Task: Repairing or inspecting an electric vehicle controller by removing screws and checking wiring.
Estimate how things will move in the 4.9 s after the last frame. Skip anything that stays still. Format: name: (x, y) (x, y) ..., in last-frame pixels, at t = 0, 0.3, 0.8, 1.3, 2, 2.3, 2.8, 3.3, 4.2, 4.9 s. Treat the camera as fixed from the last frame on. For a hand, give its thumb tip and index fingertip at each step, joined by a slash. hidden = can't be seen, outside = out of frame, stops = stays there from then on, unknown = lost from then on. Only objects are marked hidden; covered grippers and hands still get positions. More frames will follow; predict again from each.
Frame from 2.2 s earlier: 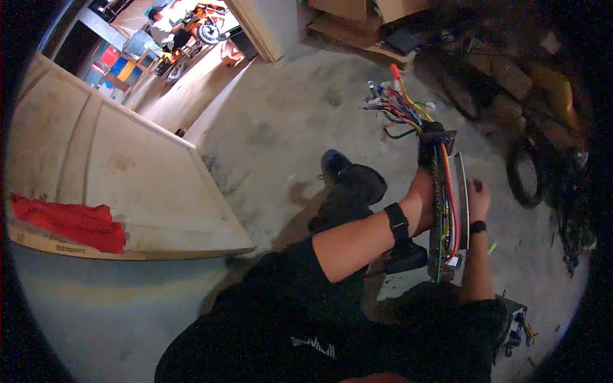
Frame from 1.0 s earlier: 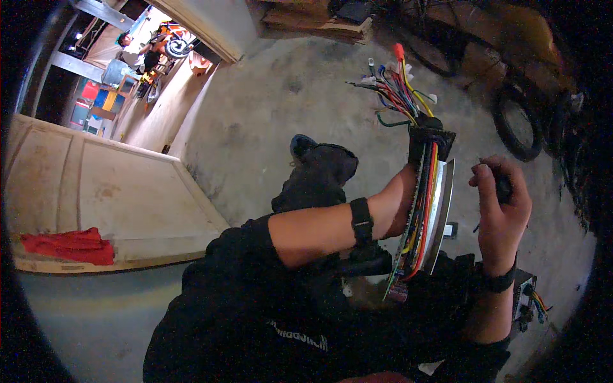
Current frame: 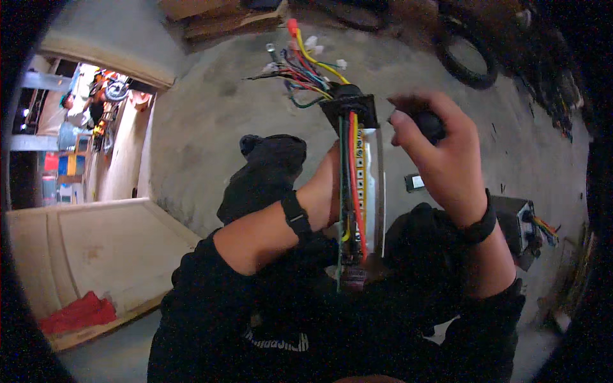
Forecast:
controller circuit board with heat sink and colored wires: (356, 172) (373, 187) (381, 183) (381, 183) (378, 182) (375, 183) (357, 183) (373, 190) (382, 189) (382, 195)
black-handled screwdriver: (428, 127) (440, 146) (420, 175) (417, 179) (413, 183) (410, 186) (499, 129) (476, 142) (460, 135) (479, 145)
left hand: (367, 127)/(389, 147) (388, 133)/(410, 151) (382, 138)/(401, 147) (376, 135)/(399, 146) (376, 140)/(395, 150) (376, 140)/(393, 149) (350, 149)/(379, 161) (379, 140)/(409, 154) (394, 141)/(425, 154) (393, 148)/(409, 166)
right hand: (398, 116)/(399, 103) (412, 142)/(414, 129) (412, 174)/(413, 163) (415, 179)/(411, 165) (408, 180)/(411, 173) (405, 182)/(410, 174) (463, 140)/(527, 66) (491, 151)/(530, 81) (455, 136)/(511, 76) (459, 147)/(514, 86)

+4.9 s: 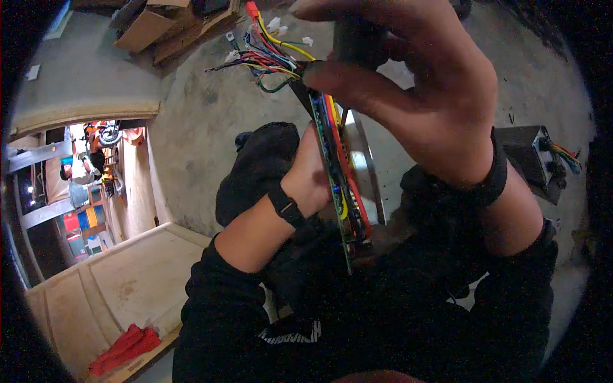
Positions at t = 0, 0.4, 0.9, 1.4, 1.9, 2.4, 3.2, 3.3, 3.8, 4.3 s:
controller circuit board with heat sink and colored wires: (339, 153) (336, 155) (337, 161) (334, 158) (331, 160) (340, 177) (342, 164) (343, 164) (330, 160) (341, 168)
black-handled screwdriver: (356, 53) (360, 57) (332, 61) (330, 69) (318, 71) (322, 88) (323, 79) (337, 74) (295, 90) (321, 84)
left hand: (331, 101)/(364, 114) (331, 102)/(367, 116) (325, 110)/(357, 122) (321, 112)/(359, 117) (318, 113)/(358, 117) (319, 119)/(362, 124) (314, 112)/(355, 121) (320, 107)/(355, 114) (315, 117)/(351, 106) (326, 111)/(359, 124)
right hand: (337, 70)/outside (333, 77)/outside (334, 83)/outside (337, 85)/outside (322, 87)/outside (298, 97)/outside (308, 93)/(282, 5) (314, 94)/(287, 5) (299, 102)/(261, 19) (311, 102)/(279, 23)

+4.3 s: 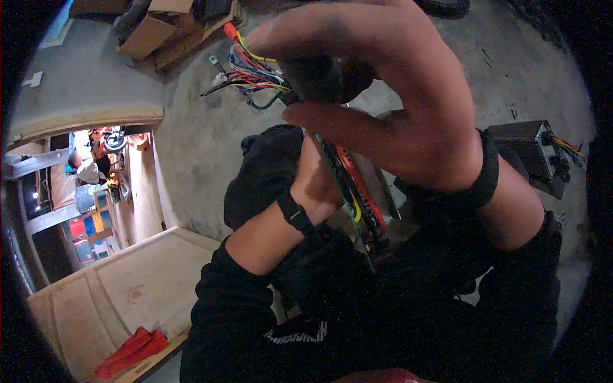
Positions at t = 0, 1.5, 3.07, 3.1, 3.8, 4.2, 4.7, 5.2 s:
controller circuit board with heat sink and colored wires: (345, 168) (332, 167) (344, 174) (345, 174) (342, 171) (346, 171) (349, 177) (347, 168)
black-handled screwdriver: (318, 82) (315, 74) (353, 84) (356, 84) (317, 87) (330, 80) (347, 92) (335, 76)
left hand: (328, 112)/(362, 124) (315, 116)/(357, 124) (329, 120)/(364, 130) (328, 120)/(363, 129) (346, 121)/(378, 128) (332, 120)/(365, 134) (334, 120)/(365, 137) (343, 122)/(375, 131)
right hand: (310, 100)/(275, 26) (327, 93)/outside (324, 91)/outside (324, 90)/outside (335, 116)/(285, 10) (331, 106)/outside (327, 109)/(313, 3) (409, 72)/outside

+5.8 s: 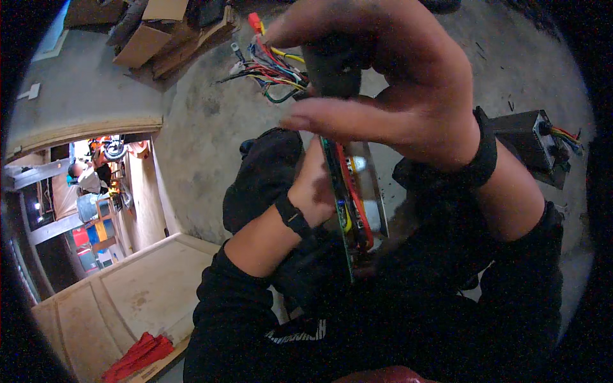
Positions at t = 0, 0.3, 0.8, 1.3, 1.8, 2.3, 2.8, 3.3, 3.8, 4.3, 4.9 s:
controller circuit board with heat sink and colored wires: (347, 168) (342, 169) (338, 166) (343, 170) (343, 170) (342, 170) (348, 184) (347, 180) (344, 173) (345, 176) (351, 176)
black-handled screwdriver: (334, 72) (355, 60) (329, 58) (343, 71) (359, 74) (316, 76) (325, 106) (350, 100) (307, 82) (311, 92) (336, 80)
left hand: (329, 127)/(358, 143) (346, 136)/(366, 142) (326, 133)/(358, 144) (332, 128)/(363, 145) (339, 101)/(380, 108) (338, 127)/(365, 134) (348, 146)/(367, 133) (339, 119)/(376, 133) (338, 126)/(381, 133) (325, 129)/(375, 134) (345, 120)/(371, 136)
right hand: (305, 130)/(269, 48) (331, 97)/(322, 13) (353, 104)/(279, 11) (307, 105)/(301, 36) (324, 95)/(308, 37) (323, 95)/(289, 30) (294, 138)/(250, 72) (343, 117)/(303, 54) (328, 108)/(279, 42) (314, 126)/(278, 44) (323, 106)/(285, 38)

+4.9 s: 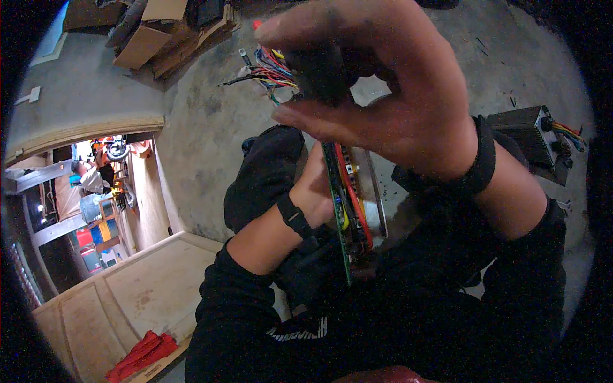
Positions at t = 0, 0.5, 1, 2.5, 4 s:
controller circuit board with heat sink and colored wires: (347, 172) (341, 169) (334, 167) (343, 163) (343, 173)
black-handled screwdriver: (321, 77) (313, 69) (307, 76) (318, 61) (297, 98)
left hand: (339, 117)/(367, 132) (332, 123)/(366, 131) (313, 142)/(347, 145) (330, 119)/(364, 134) (328, 119)/(358, 131)
right hand: (310, 103)/(268, 39) (311, 77)/(271, 23) (354, 86)/(268, 2) (321, 81)/(298, 4) (325, 146)/(251, 62)

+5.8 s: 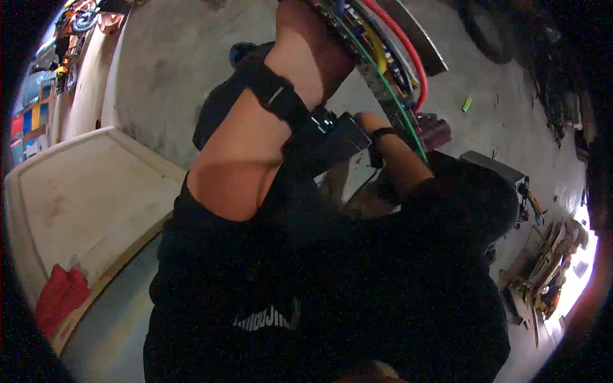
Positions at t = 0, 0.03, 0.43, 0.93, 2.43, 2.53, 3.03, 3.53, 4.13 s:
controller circuit board with heat sink and colored wires: (375, 34) (373, 44) (345, 46) (339, 49) (396, 76) (399, 77) (411, 78) (397, 76) (404, 79)
black-handled screwdriver: hidden hidden hidden hidden (520, 102) (518, 104) (510, 99) (470, 116) (460, 115)
left hand: (334, 55)/(335, 31) (334, 57)/(333, 32) (311, 57)/(307, 34) (289, 39)/(300, 37) (409, 31)/(434, 59) (411, 30)/(440, 58) (418, 27)/(455, 59) (401, 32)/(425, 51) (400, 32)/(428, 48)
right hand: (359, 125)/(359, 120) (354, 129)/(355, 124) (323, 141)/(323, 135) (327, 134)/(328, 128) (494, 90)/(497, 75) (495, 91)/(496, 77) (493, 85)/(492, 70) (463, 107)/(473, 96) (458, 112)/(468, 101)

